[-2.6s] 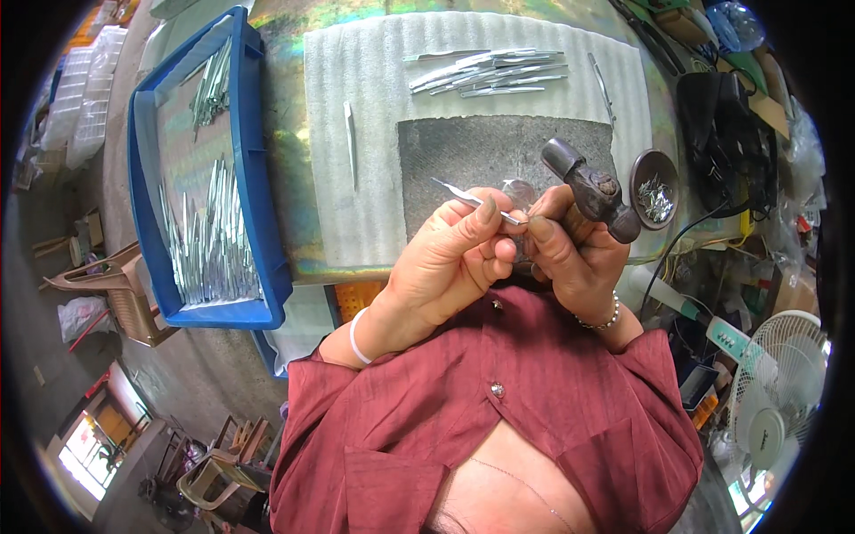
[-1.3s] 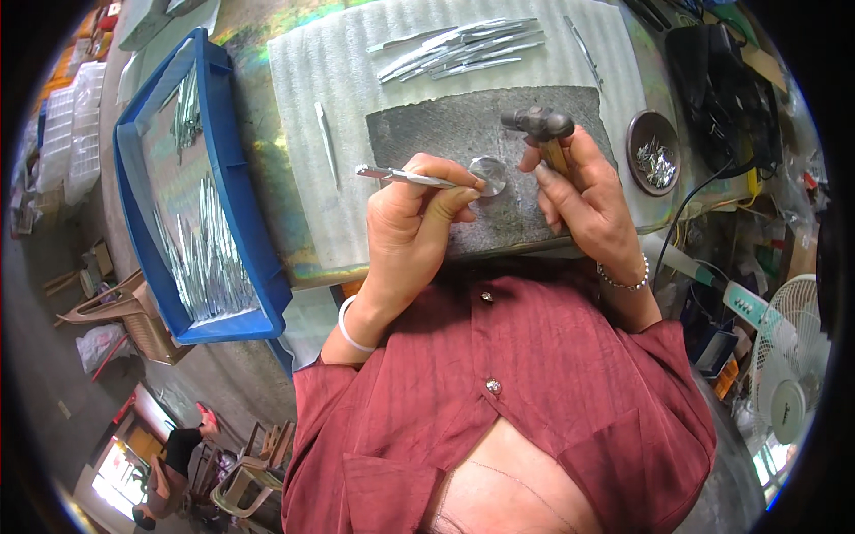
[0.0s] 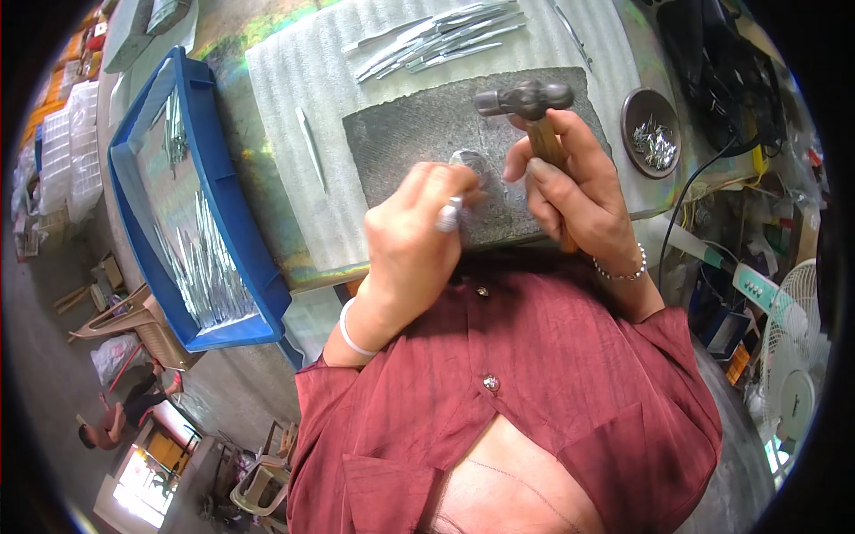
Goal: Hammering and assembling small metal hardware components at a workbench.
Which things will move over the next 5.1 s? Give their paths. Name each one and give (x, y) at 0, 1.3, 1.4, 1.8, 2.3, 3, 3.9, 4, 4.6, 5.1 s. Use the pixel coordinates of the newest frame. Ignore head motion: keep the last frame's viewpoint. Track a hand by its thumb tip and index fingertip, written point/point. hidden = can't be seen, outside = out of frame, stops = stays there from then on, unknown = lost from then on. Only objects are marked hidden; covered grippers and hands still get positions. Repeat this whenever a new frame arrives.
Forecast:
ball-peen hammer with wooden handle: (529, 104) (606, 269) (574, 249) (576, 250) (636, 188) (526, 99) stops
silver compass leg with pivot hole: (450, 212) (501, 193) (500, 190) (499, 189) (392, 156) (362, 146) (331, 125) (332, 125) (378, 152) (417, 158)
left hand: (458, 191)/(469, 180) (471, 192)/(485, 182) (470, 191)/(484, 182) (481, 190)/(477, 184) (473, 195)/(467, 194) (388, 156)/(416, 159) (367, 160)/(383, 151) (364, 161)/(382, 152) (392, 176)/(399, 154) (426, 192)/(428, 195)
right hand: (535, 174)/(525, 126) (614, 305)/(612, 255) (609, 293)/(604, 244) (608, 301)/(604, 232) (640, 262)/(645, 194) (570, 162)/(560, 108) (559, 25)/(567, 15) (561, 24)/(570, 16) (517, 183)/(526, 160) (488, 210)/(481, 189)

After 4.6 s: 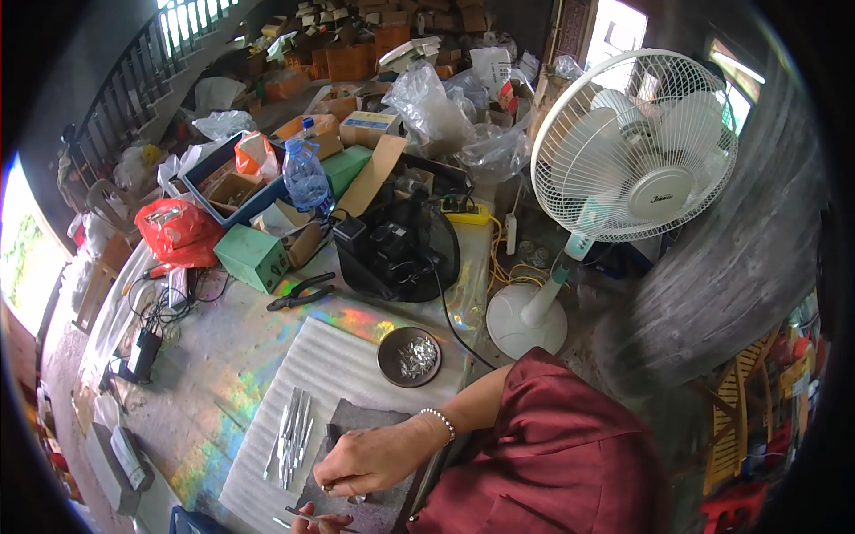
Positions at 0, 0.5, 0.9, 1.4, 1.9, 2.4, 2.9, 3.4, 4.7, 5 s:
silver compass leg with pivot hole: (310, 518) (325, 509) (355, 507) (356, 507) (368, 506) (379, 513) (386, 509) (393, 506) (378, 497) (375, 500)
silver compass leg with screw knobs: hidden hidden (339, 497) (339, 498) (348, 498) (380, 511) (390, 505) (396, 502) (384, 493) (382, 494)
left hand: (323, 522)/(318, 513) (341, 516)/(343, 517) (361, 504)/(353, 499) (364, 506)/(356, 498) (375, 507)/(370, 505) (364, 503)/(372, 501) (358, 498)/(374, 502) (367, 492)/(383, 502) (354, 480)/(368, 491) (350, 482)/(365, 494)
right hand: (340, 496)/(340, 483) (345, 510)/(341, 504) (347, 503)/(340, 495) (349, 505)/(340, 495) (357, 504)/(352, 496) (342, 488)/(355, 488) (348, 481)/(359, 483) (356, 476)/(367, 480) (347, 460)/(358, 464) (344, 461)/(353, 467)

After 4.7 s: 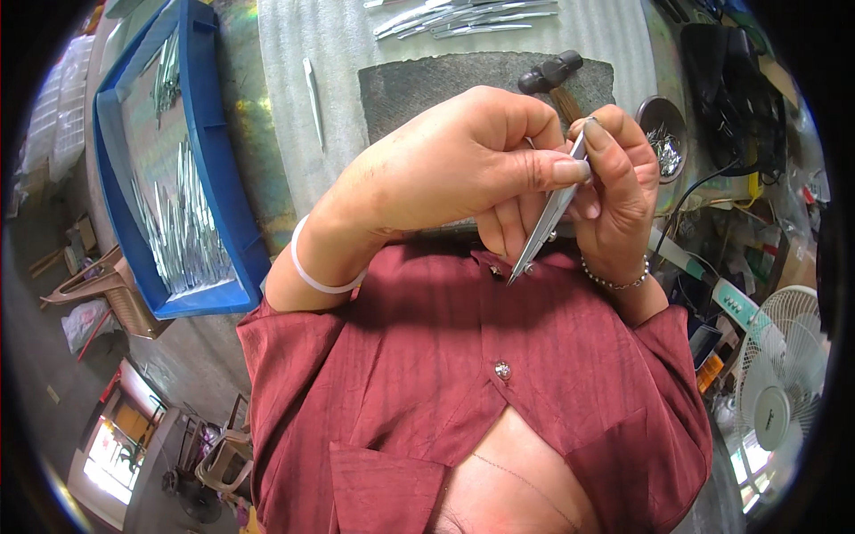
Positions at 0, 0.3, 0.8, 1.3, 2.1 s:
silver compass leg with pivot hole: (550, 210) (542, 207) (528, 204) (530, 200) (390, 143)
silver compass leg with screw knobs: (558, 214) (552, 210) (538, 206) (540, 204) (615, 24)
left hand: (584, 159)/(557, 188) (580, 157)/(551, 186) (562, 163)/(536, 177) (553, 181)/(534, 171) (444, 162)/(436, 147)
right hand: (595, 125)/(590, 146) (589, 119)/(581, 139) (564, 113)/(561, 136) (570, 108)/(561, 127) (606, 104)/(611, 68)

